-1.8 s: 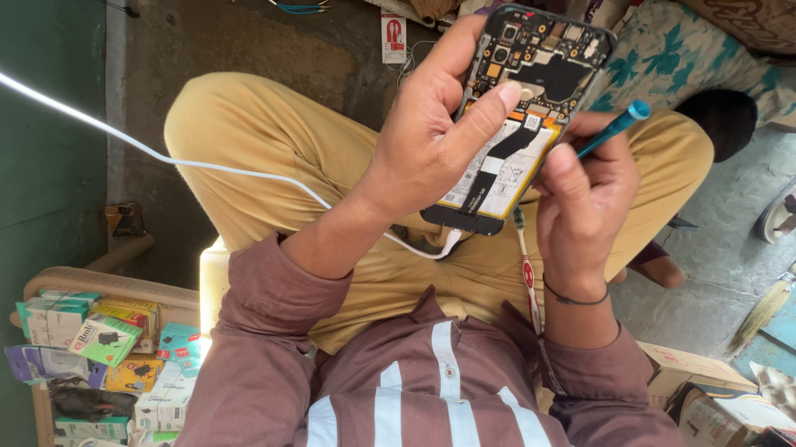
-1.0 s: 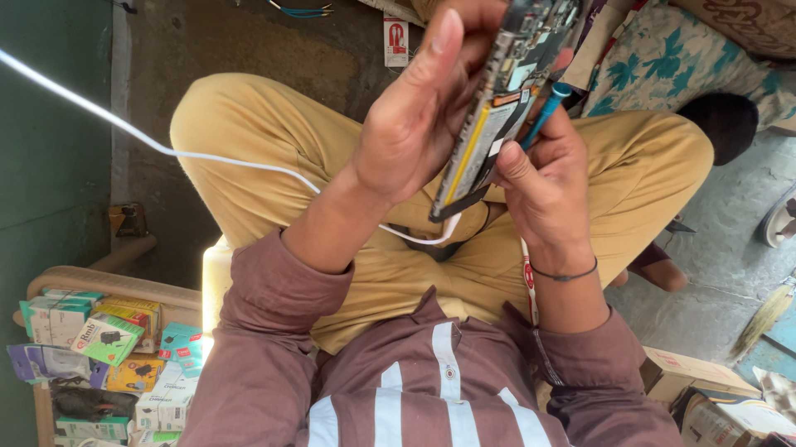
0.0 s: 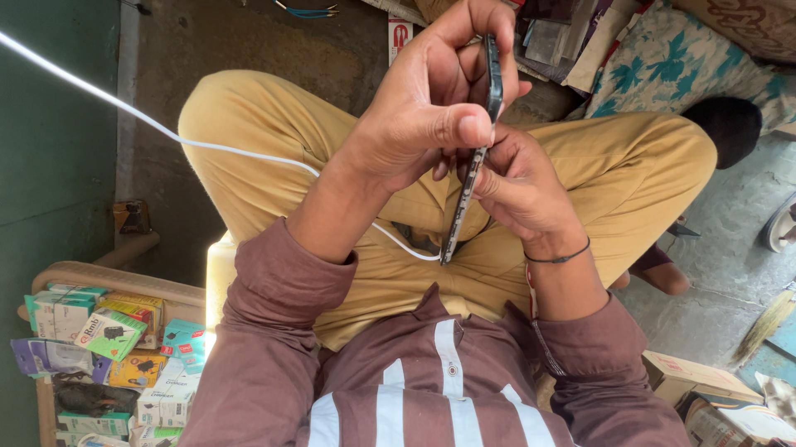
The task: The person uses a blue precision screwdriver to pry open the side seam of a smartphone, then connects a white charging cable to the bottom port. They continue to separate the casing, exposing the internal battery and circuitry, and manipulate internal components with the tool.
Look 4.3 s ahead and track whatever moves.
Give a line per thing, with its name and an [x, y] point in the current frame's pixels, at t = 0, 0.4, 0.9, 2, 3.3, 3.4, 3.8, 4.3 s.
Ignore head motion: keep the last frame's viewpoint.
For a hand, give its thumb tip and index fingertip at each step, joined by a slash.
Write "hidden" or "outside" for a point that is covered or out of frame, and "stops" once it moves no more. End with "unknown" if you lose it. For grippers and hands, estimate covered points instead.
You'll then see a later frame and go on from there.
black smartphone with exposed internals: [478, 147] [470, 139] [457, 112] [464, 107] stops
blue precision screwdriver: [488, 141] [484, 145] [568, 160] [577, 151] [574, 147] stops
left hand: [479, 128]/[507, 37] [485, 113]/[494, 26] [514, 93]/outside [525, 102]/[470, 12] stops
right hand: [478, 179]/[453, 147] [472, 158]/[470, 117] [498, 159]/[504, 151] stops

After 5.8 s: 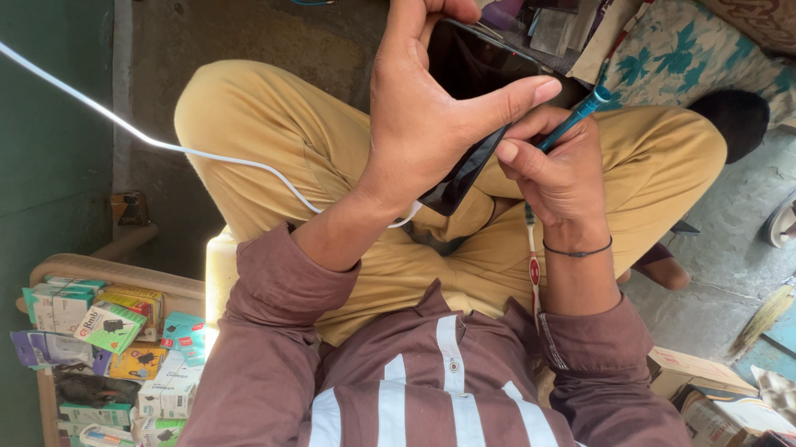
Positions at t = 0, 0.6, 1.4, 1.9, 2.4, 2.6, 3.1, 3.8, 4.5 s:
black smartphone with exposed internals: [485, 109] [487, 108] [468, 125] [471, 130] [470, 131] [471, 131] [473, 134] [474, 136] [479, 121]
blue precision screwdriver: [563, 128] [563, 127] [599, 139] [594, 186] [584, 186] [586, 185] [580, 180] [554, 164] [596, 184]
left hand: [542, 87]/[471, 18] [540, 86]/[470, 9] [534, 80]/[475, 23] [513, 63]/[481, 27] [512, 64]/[485, 29] [513, 65]/[484, 30] [517, 72]/[488, 32] [520, 79]/[488, 36] [536, 102]/[479, 23]
right hand: [503, 146]/[512, 143] [502, 144]/[511, 141] [596, 121]/[546, 143] [581, 186]/[571, 175] [562, 184]/[563, 167] [566, 187]/[562, 167] [569, 186]/[556, 169] [569, 167]/[540, 162] [505, 183]/[532, 174]

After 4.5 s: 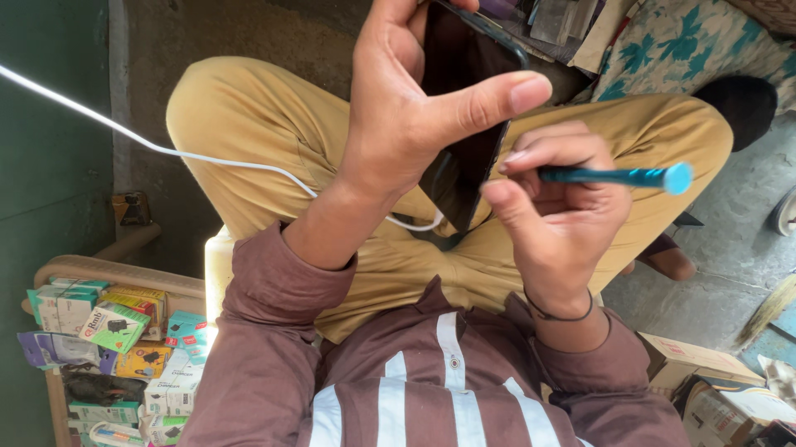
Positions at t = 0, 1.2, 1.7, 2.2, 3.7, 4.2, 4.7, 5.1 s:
blue precision screwdriver: [591, 176] [586, 127] [585, 126] [599, 155] [616, 131] [634, 125] stops
left hand: [527, 93]/[467, 12] [538, 136]/[467, 26] [533, 125]/[468, 23] [528, 99]/[465, 13] [535, 112]/[474, 26] [537, 113]/[479, 34] stops
right hand: [498, 177]/[526, 167] [496, 187]/[519, 160] [498, 185]/[518, 165] [508, 165]/[518, 163] [517, 154]/[533, 146] [526, 142]/[542, 133] [522, 142]/[540, 134] [524, 143]/[540, 125]

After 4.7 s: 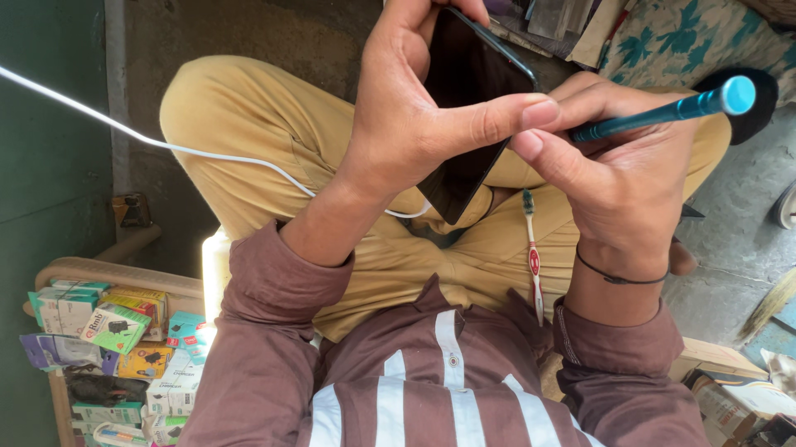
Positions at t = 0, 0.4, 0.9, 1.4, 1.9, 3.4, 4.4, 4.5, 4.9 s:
blue precision screwdriver: [634, 120] [635, 118] [633, 113] [635, 110] [636, 108] [623, 129] [618, 124] stops
right hand: [520, 137]/[539, 129] [523, 138]/[538, 120] [522, 139]/[538, 120] [525, 139]/[538, 123] [527, 135]/[541, 122] [514, 147]/[530, 147] stops

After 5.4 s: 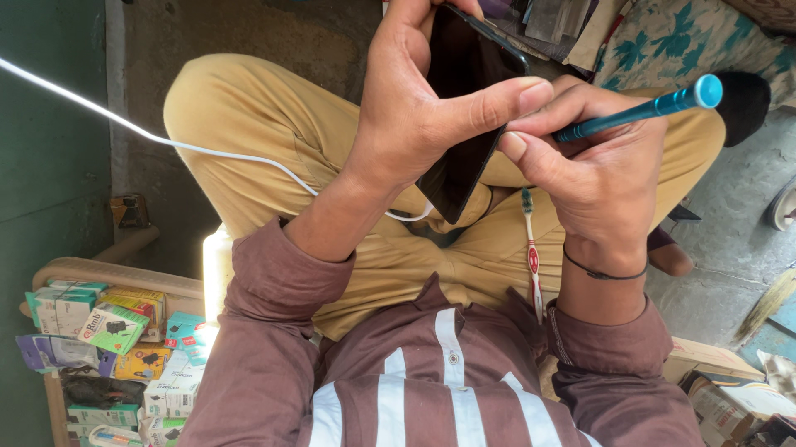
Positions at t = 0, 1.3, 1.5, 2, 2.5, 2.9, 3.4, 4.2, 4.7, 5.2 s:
black smartphone with exposed internals: [471, 107] [465, 105] [466, 105] [466, 104] [465, 100] [467, 103] [465, 101] [467, 102] [487, 83] [563, 99]
blue precision screwdriver: [616, 118] [595, 136] [597, 135] [597, 136] [597, 138] [597, 137] [594, 137] [574, 152] [600, 147] [621, 92]
left hand: [531, 95]/[474, 30] [524, 82]/[475, 21] [526, 83]/[475, 19] [528, 87]/[473, 19] [530, 85]/[471, 13] [526, 79]/[475, 17] [526, 79]/[481, 9] [526, 77]/[471, 12] [546, 87]/outside [554, 172]/[552, 17]
right hand: [507, 139]/[525, 140] [500, 155]/[513, 153] [501, 155]/[511, 153] [499, 154]/[512, 153] [501, 151]/[513, 153] [501, 150]/[512, 148] [501, 149]/[513, 157] [475, 159]/[506, 133] [514, 123]/[538, 122] [579, 103]/[574, 90]

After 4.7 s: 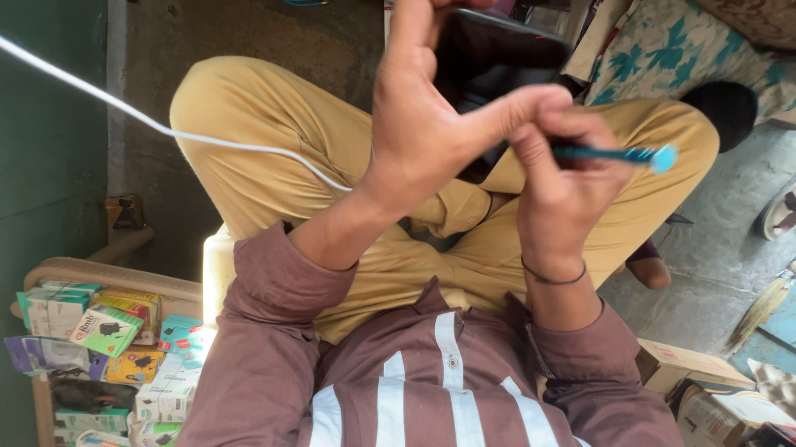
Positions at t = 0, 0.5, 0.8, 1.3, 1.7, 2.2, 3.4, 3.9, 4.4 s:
black smartphone with exposed internals: [491, 89] [565, 107] [574, 104] [583, 104] [535, 75] [503, 91] [409, 153] stops
blue precision screwdriver: [599, 154] [620, 101] [636, 83] [638, 113] [640, 141] [597, 189] [451, 319] [432, 299] [439, 296]
left hand: [550, 95]/[484, 8] [558, 177]/[559, 27] [561, 180]/[563, 41] [545, 179]/[566, 50] [548, 123]/[522, 21] [541, 120]/[492, 55] outside/[395, 133] outside/[391, 136] outside/[396, 132]
right hand: [517, 129]/[540, 128] [579, 111]/[574, 98] [578, 109]/[556, 94] [564, 118]/[549, 94] [565, 111]/[585, 114] [519, 135]/[544, 140] [411, 243]/[416, 217] [400, 228]/[414, 189] [407, 222]/[434, 182]

